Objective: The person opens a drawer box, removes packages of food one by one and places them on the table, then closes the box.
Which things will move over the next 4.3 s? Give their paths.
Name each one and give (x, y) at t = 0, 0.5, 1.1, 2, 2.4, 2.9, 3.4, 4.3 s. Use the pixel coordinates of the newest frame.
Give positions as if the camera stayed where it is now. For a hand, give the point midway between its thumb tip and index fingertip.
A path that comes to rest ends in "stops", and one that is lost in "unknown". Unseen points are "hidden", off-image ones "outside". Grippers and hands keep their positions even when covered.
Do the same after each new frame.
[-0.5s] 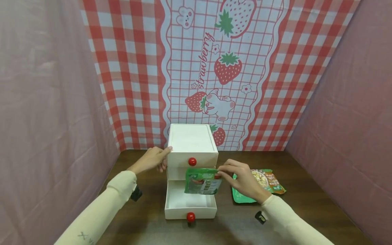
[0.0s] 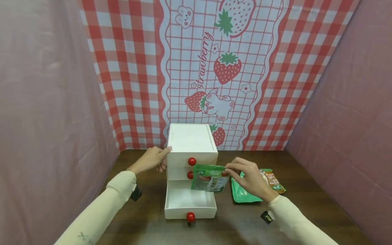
green and red food packet: (209, 178) (217, 175) (224, 175) (241, 174) (247, 174) (255, 171) (263, 170) (282, 167)
right hand: (228, 171) (235, 169) (243, 169) (261, 169) (267, 169) (277, 167) (285, 166) (302, 166)

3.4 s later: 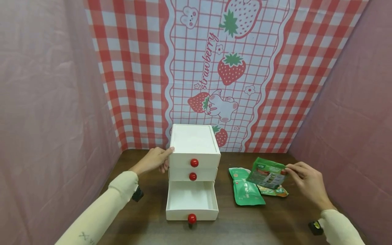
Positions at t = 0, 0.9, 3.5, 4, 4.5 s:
green and red food packet: (267, 174) (286, 171) hidden (296, 185) (296, 185)
right hand: (288, 169) (306, 169) unknown

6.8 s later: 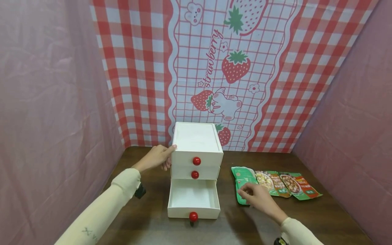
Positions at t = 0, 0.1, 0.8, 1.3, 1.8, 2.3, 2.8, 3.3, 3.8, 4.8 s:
right hand: (240, 191) (238, 192) (227, 201) (221, 207) (222, 214) (216, 221) (206, 226) (198, 222) (195, 218) (196, 211)

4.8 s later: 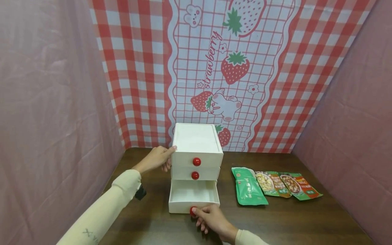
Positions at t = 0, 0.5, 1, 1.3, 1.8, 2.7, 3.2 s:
white drawer with red knob: (194, 199) (195, 195) (195, 193) (195, 191) (194, 189) (194, 187) (194, 185)
right hand: (196, 212) (198, 206) (197, 203) (197, 201) (197, 196) (196, 193) (196, 190)

